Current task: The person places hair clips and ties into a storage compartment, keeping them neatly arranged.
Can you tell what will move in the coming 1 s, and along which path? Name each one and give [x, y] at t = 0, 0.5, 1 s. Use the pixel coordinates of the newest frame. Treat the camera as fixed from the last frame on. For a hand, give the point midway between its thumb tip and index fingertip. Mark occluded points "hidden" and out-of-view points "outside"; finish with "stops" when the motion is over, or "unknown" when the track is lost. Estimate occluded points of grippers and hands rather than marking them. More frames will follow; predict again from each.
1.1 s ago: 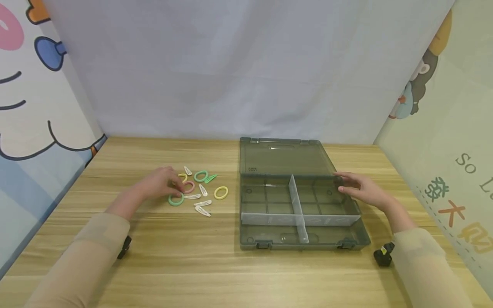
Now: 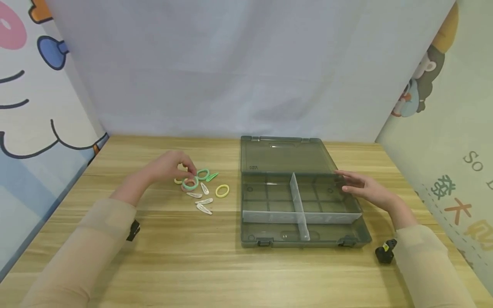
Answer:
green hair tie: [190, 183] [212, 175] [234, 170]
left hand: [195, 176] [215, 169] [236, 165]

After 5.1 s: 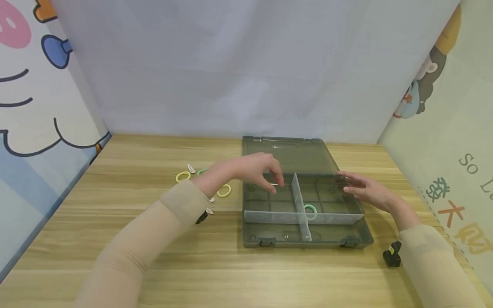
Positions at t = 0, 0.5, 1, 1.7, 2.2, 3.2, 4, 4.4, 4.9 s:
yellow hair tie: [224, 191] [224, 191] [224, 191] [223, 190] [224, 191] [231, 180] [258, 168] [282, 166] [306, 174]
left hand: [273, 188] [248, 184] [234, 179] [228, 184] [228, 185] [235, 175] [261, 163] [283, 162] [307, 169]

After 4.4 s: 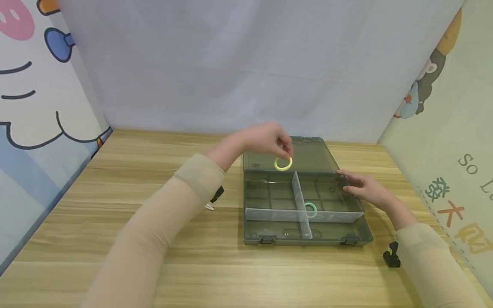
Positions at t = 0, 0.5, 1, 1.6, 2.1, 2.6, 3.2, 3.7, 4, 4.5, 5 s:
yellow hair tie: [283, 163] [307, 171] [323, 187] [331, 202] [326, 209] stops
left hand: [284, 159] [308, 167] [325, 182] [332, 196] [327, 205] [328, 204] [324, 193] [316, 189] [303, 185] [280, 182] [241, 176]

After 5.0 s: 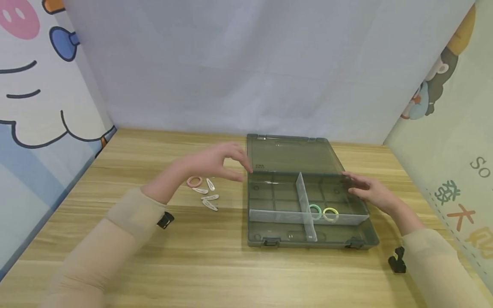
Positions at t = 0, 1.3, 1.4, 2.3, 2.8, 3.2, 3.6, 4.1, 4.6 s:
pink hair tie: [194, 181] [194, 181] [194, 181] [194, 182] [196, 178] [198, 173] [206, 167] [219, 158] [241, 151]
left hand: [245, 176] [199, 174] [199, 175] [199, 177] [202, 174] [203, 168] [209, 162] [223, 154] [244, 148]

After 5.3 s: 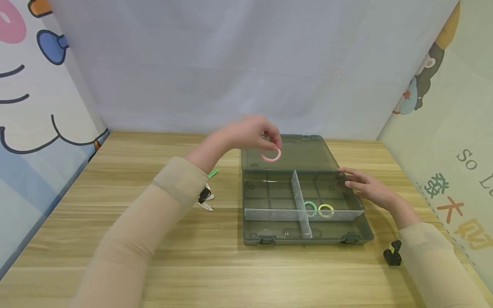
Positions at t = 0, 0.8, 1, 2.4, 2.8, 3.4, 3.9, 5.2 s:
pink hair tie: [271, 153] [312, 166] [319, 172] [342, 203] [344, 207] [343, 212] stops
left hand: [272, 151] [311, 163] [319, 167] [341, 198] [342, 202] [342, 199] [340, 191] [282, 175]

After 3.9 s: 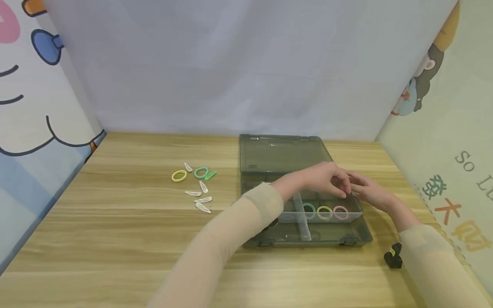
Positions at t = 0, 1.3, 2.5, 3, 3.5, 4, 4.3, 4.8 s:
left hand: [338, 193] [280, 177] [211, 170] [192, 166] [187, 168] [187, 172] [186, 173] [190, 171]

